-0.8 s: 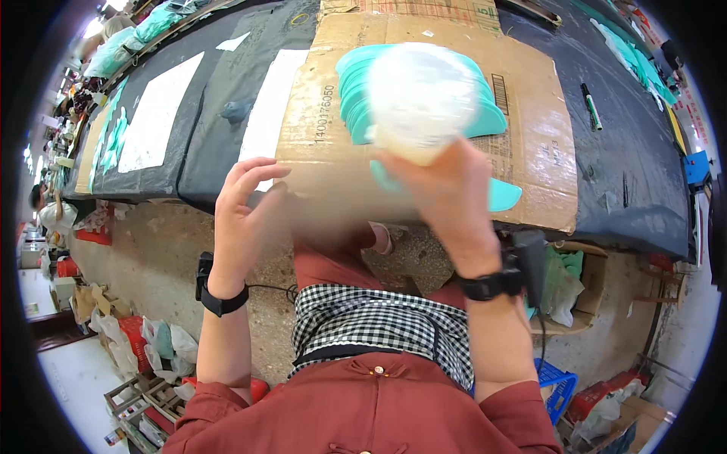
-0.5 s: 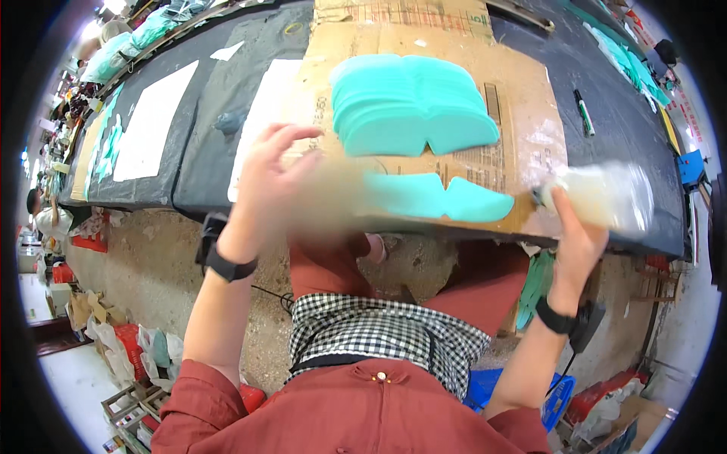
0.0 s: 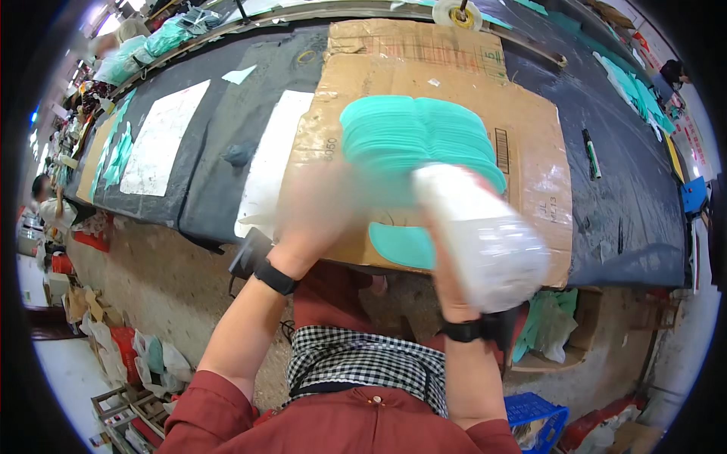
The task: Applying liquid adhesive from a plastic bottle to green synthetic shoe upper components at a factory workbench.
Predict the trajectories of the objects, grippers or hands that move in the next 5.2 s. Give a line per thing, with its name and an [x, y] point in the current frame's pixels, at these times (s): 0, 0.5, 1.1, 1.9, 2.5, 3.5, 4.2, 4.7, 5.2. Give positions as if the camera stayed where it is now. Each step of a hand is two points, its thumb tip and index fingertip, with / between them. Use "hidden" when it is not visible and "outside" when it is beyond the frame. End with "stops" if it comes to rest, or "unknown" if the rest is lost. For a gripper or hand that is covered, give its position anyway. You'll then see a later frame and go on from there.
translucent plastic glue bottle: [482, 236] [494, 264] [352, 283] [554, 258] [529, 273] [575, 227] [418, 182] [574, 230] [337, 220]
green notched shoe upper piece: [403, 187] [403, 187] [403, 187] [433, 181] [429, 187] [444, 252] [471, 256] [446, 252] [446, 252]
left hand: [354, 193]/[348, 175] [344, 196]/[344, 187] [332, 203]/[336, 190] [346, 187]/[344, 179] [358, 203]/[357, 192] [380, 259]/[386, 235] [349, 263]/[356, 245] [287, 215]/[288, 203] [318, 204]/[318, 185]
right hand: [428, 211]/[460, 181] [459, 224]/[495, 204] [356, 234]/[356, 199] [507, 225]/[539, 207] [477, 262]/[515, 221] [524, 232]/[541, 215] [376, 234]/[394, 199] [527, 231]/[545, 214] [365, 245]/[387, 205]

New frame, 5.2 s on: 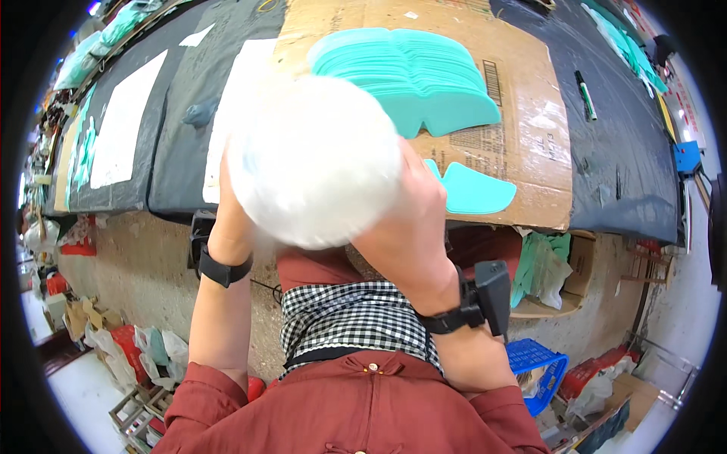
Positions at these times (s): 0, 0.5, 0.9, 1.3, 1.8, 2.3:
translucent plastic glue bottle: [312, 162] [612, 223] [614, 242] [508, 96] [435, 86] [563, 115]
green notched shoe upper piece: [425, 112] [415, 109] [423, 134] [408, 169] [373, 181] [419, 166]
left hand: [290, 149]/[290, 129] [345, 122]/[334, 95] [353, 155]/[340, 134] [356, 182]/[349, 161] [308, 217]/[309, 200] [324, 201]/[317, 183]
right hand: [348, 188]/[371, 139] [582, 202]/[600, 190] [603, 226]/[612, 211] [445, 140]/[469, 113] [375, 154]/[394, 114] [509, 131]/[526, 111]

